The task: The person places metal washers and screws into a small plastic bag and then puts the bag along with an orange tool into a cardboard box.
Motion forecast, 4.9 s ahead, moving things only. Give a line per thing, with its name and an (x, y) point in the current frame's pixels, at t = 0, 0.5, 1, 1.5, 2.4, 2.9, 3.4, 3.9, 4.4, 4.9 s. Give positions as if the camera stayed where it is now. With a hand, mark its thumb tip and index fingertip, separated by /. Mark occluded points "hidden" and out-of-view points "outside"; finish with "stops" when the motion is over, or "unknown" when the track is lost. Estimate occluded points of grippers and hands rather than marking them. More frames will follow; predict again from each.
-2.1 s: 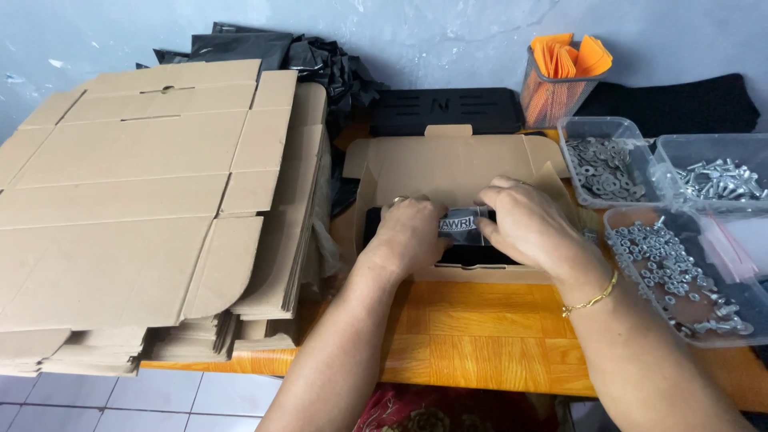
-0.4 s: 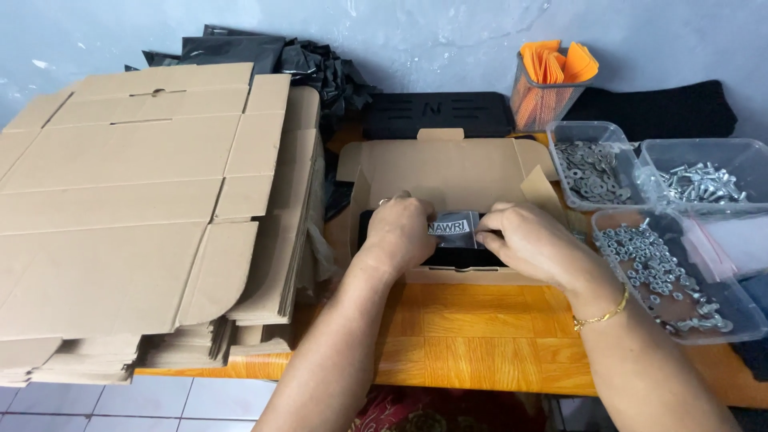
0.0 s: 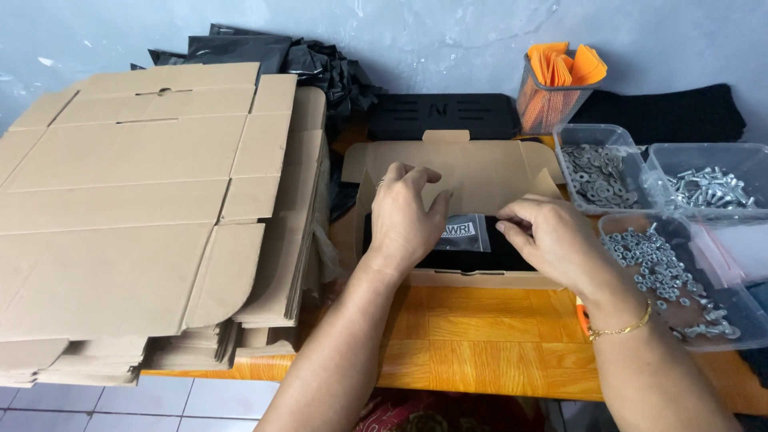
orange plastic scraper: hidden hidden hidden hidden hidden hidden (583, 39) (473, 214) (470, 239) (469, 253)
left hand: (445, 194)/(435, 180) (461, 228)/(440, 189) (457, 255)/(437, 218) (460, 252)/(441, 222) (461, 253)/(441, 224) (461, 252)/(441, 225) (444, 252)/(437, 224) (420, 188)/(419, 181) (434, 243)/(437, 208) (436, 246)/(435, 217)
right hand: (502, 227)/(497, 219) (507, 234)/(508, 220) (589, 69)/(587, 76) (561, 52)/(579, 62) (593, 54)/(607, 57) (600, 48)/(617, 55) outside/(652, 8) (514, 201)/(496, 192) (508, 238)/(498, 225) (506, 254)/(495, 240)

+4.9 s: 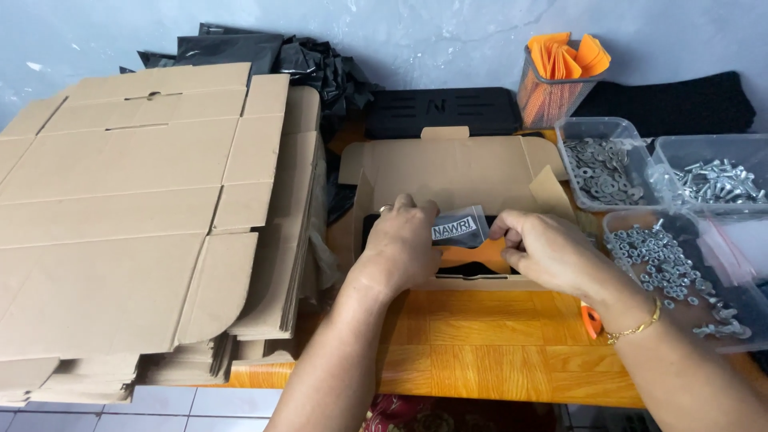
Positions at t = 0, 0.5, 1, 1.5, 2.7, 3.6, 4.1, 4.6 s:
orange plastic scraper: (468, 254) (463, 258) (462, 257) (463, 258) (468, 258) (456, 268) stops
left hand: (433, 249)/(432, 219) (431, 249)/(435, 221) (433, 254)/(439, 238) (450, 252)/(451, 229) (466, 257)/(456, 218) (402, 212)/(371, 186) (371, 208)/(369, 211) (377, 211)/(378, 214)
right hand: (505, 256)/(494, 242) (492, 256)/(482, 244) (492, 257)/(483, 243) (490, 255)/(482, 241) (513, 214)/(508, 203) (548, 207)/(557, 196) (547, 212)/(542, 185) (545, 213)/(531, 201)

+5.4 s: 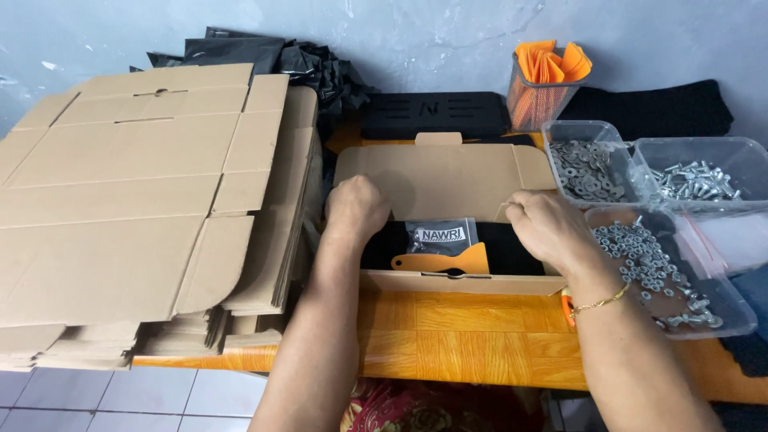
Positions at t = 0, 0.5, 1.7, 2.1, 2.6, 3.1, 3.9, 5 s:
brown cardboard mailer box: (452, 226) (453, 226) (453, 226) (452, 227) (452, 226) (452, 226) (453, 217) (460, 205)
left hand: (378, 194)/(365, 198) (385, 185)/(350, 180) (398, 198)/(355, 180) (376, 184)/(359, 177) (379, 171)/(347, 164) (379, 165)/(345, 167) (382, 164)/(332, 153) (365, 191)/(313, 136)
right hand: (508, 204)/(508, 212) (514, 196)/(515, 207) (509, 191)/(516, 181) (504, 197)/(508, 198) (505, 195)/(509, 192) (505, 195)/(508, 191) (511, 194)/(544, 164) (551, 177)/(589, 150)

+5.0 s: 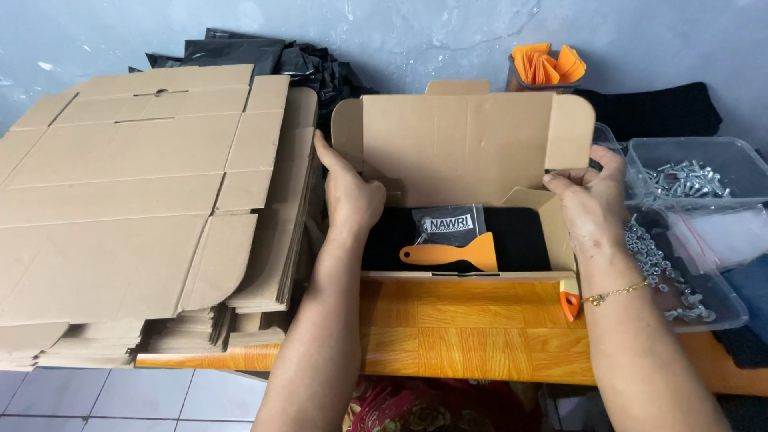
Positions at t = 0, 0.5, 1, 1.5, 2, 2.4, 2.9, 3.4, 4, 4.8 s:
brown cardboard mailer box: (461, 204) (465, 206) (465, 209) (467, 209) (468, 205) (470, 205) (467, 209) (471, 212) (472, 218) (473, 223)
left hand: (367, 190)/(316, 136) (370, 185)/(327, 144) (378, 191)/(328, 135) (372, 164)/(336, 146) (371, 161)/(346, 166) (365, 160)/(346, 169) (360, 171)/(348, 166) (376, 180)/(364, 173) (370, 190)/(377, 179) (383, 191)/(368, 179)
right hand: (549, 177)/(587, 151) (527, 190)/(536, 178) (515, 211)/(511, 197) (516, 213)/(513, 201) (549, 189)/(559, 169) (561, 167)/(618, 136) (558, 186)/(588, 174) (564, 187)/(578, 183) (551, 185)/(573, 178) (553, 184)/(588, 155)

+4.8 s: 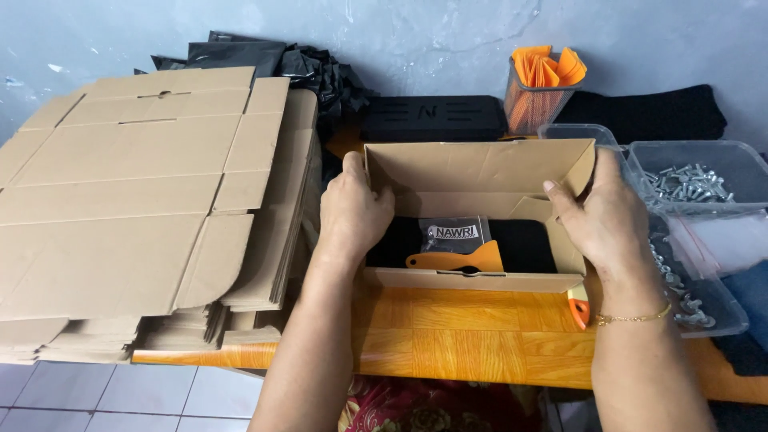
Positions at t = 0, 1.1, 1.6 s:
brown cardboard mailer box: (470, 223) (474, 250) (475, 251)
left hand: (380, 190)/(366, 178) (382, 255)/(375, 209) (391, 254)/(370, 204)
right hand: (551, 185)/(587, 155) (564, 246)/(571, 217) (582, 240)/(597, 198)

